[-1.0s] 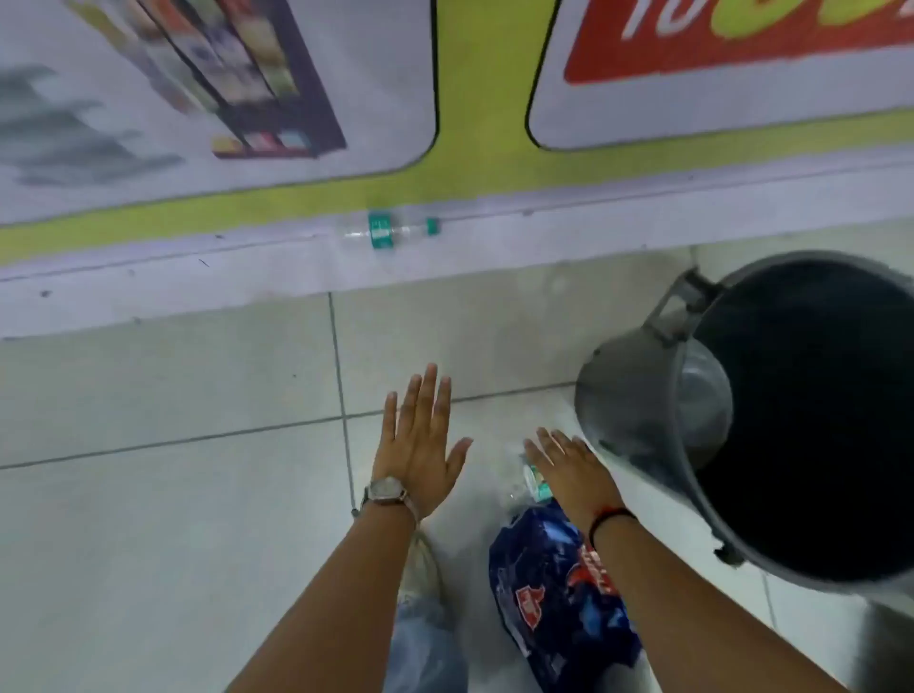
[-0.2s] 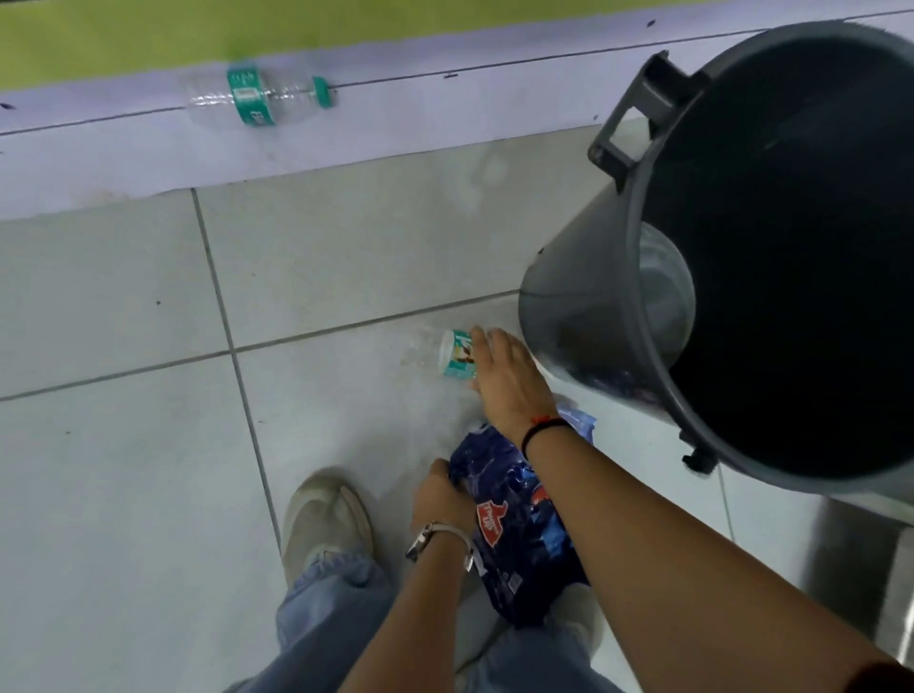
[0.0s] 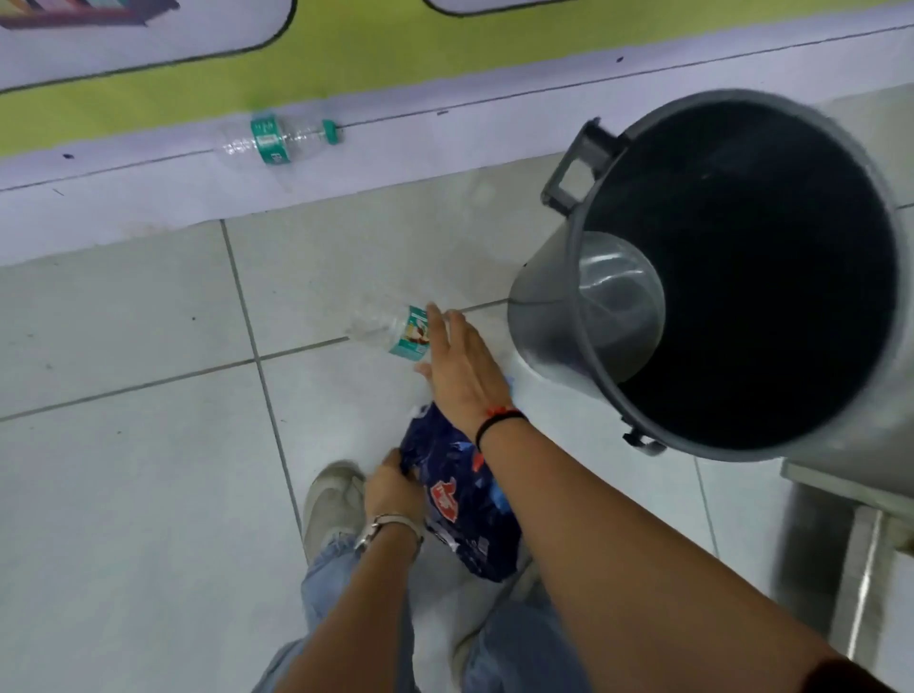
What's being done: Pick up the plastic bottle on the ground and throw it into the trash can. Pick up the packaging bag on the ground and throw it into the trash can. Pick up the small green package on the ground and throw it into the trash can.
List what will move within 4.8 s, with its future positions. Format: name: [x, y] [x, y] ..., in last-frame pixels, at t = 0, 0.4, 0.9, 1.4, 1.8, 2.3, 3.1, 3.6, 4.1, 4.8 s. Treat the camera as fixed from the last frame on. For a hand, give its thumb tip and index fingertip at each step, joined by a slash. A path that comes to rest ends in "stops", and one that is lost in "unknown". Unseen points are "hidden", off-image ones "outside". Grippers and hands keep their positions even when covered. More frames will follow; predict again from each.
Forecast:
clear plastic bottle with green picture label: [406, 332] [419, 189] [884, 273] outside hidden hidden hidden hidden hidden hidden
blue Thums Up packaging bag: [460, 493] [416, 462] [457, 130] hidden outside [733, 272] [687, 284] stops
small clear bottle with green label and cap: [277, 139] [277, 139] [277, 139] [277, 139] [277, 139] [277, 139] [277, 139] [277, 139] [277, 139] [316, 203]
left hand: [405, 467]/[411, 460] [312, 468]/[322, 450] [215, 144]/[221, 128] unknown
right hand: [418, 358]/[431, 298] [433, 282]/[494, 157] [776, 316]/[900, 248] [657, 269]/outside outside [725, 374]/[720, 324] [646, 315]/[655, 274] [343, 210]/[345, 138] [316, 166]/[296, 113] [338, 199]/[310, 159]

